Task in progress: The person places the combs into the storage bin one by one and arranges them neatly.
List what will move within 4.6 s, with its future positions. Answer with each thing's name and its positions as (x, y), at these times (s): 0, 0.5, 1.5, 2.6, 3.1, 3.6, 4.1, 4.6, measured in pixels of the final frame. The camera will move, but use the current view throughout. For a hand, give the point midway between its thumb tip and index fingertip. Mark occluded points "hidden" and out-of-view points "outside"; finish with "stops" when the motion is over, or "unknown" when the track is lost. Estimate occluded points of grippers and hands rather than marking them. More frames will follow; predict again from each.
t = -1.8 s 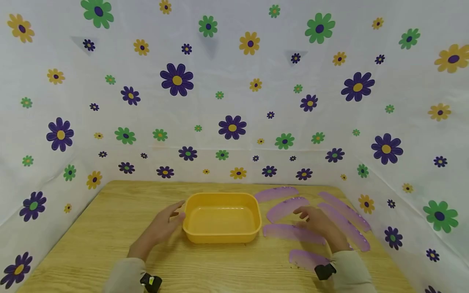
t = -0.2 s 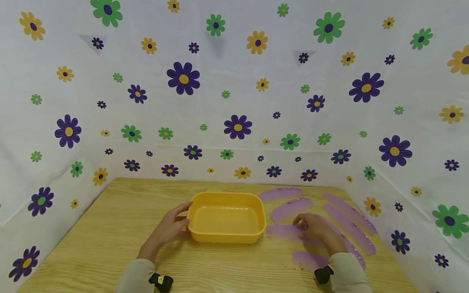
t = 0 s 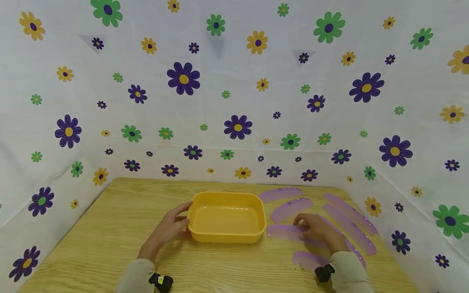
translucent purple comb: (298, 234) (300, 234) (301, 224) (295, 206) (285, 200) (272, 201) (261, 203) (251, 205)
right hand: (295, 228) (297, 225) (298, 216) (294, 197) (281, 193) (269, 194) (261, 195) (252, 197)

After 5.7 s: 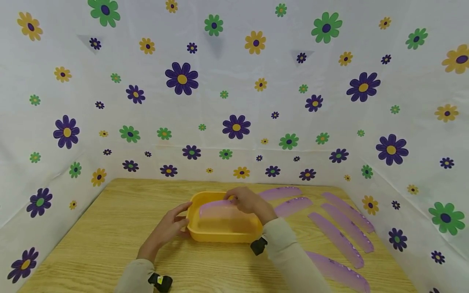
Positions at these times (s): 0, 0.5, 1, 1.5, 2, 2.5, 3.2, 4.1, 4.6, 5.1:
translucent purple comb: (229, 209) (226, 212) (226, 217) (227, 220) (227, 221) (226, 224) stops
right hand: (231, 200) (228, 204) (227, 208) (228, 211) (227, 214) (228, 216) (228, 217) (226, 219) (233, 213) (249, 211)

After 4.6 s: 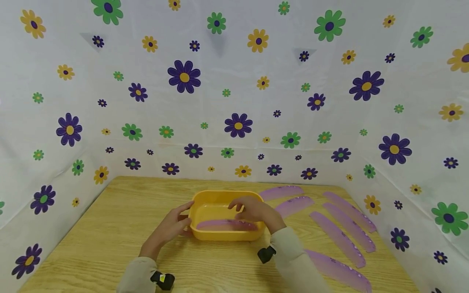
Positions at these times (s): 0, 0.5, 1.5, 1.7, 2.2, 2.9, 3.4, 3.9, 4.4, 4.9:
translucent purple comb: (333, 269) (333, 269) (333, 269) (333, 269) (333, 269) (333, 269) (324, 266) (314, 254) (303, 242) (302, 234)
right hand: (234, 212) (250, 210) (289, 230) (296, 234) (310, 242) (314, 251) (317, 254) (308, 240) (295, 230) (290, 224)

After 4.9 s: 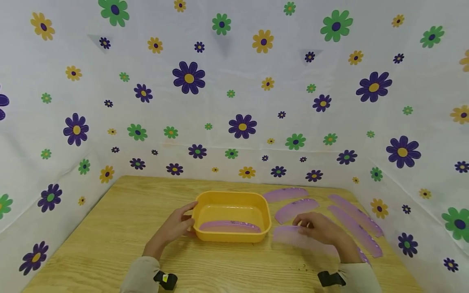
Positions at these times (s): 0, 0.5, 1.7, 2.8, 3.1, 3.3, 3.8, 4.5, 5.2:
translucent purple comb: (306, 240) (304, 232) (297, 224) (268, 210) (263, 208) (259, 207) (251, 205) (239, 205) (234, 204)
right hand: (294, 227) (294, 221) (287, 213) (262, 201) (258, 200) (254, 200) (246, 198) (236, 197) (229, 195)

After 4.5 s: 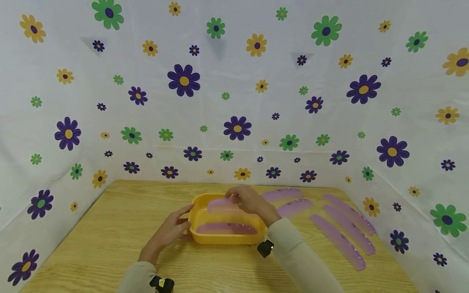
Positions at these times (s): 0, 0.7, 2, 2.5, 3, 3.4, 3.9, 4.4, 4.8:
translucent purple comb: (236, 206) (231, 205) (227, 209) (228, 210) (227, 212) (227, 213) stops
right hand: (232, 198) (225, 197) (222, 200) (222, 202) (222, 203) stops

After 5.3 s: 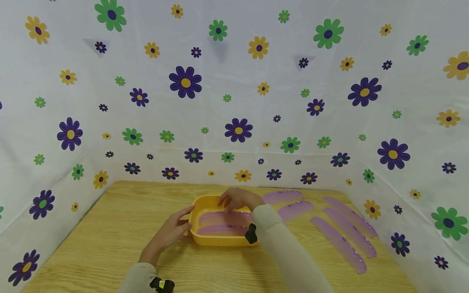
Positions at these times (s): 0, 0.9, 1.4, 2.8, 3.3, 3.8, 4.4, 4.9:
right hand: (224, 207) (246, 201) (268, 204) (309, 216) (317, 221) (321, 221) (324, 222) (329, 226)

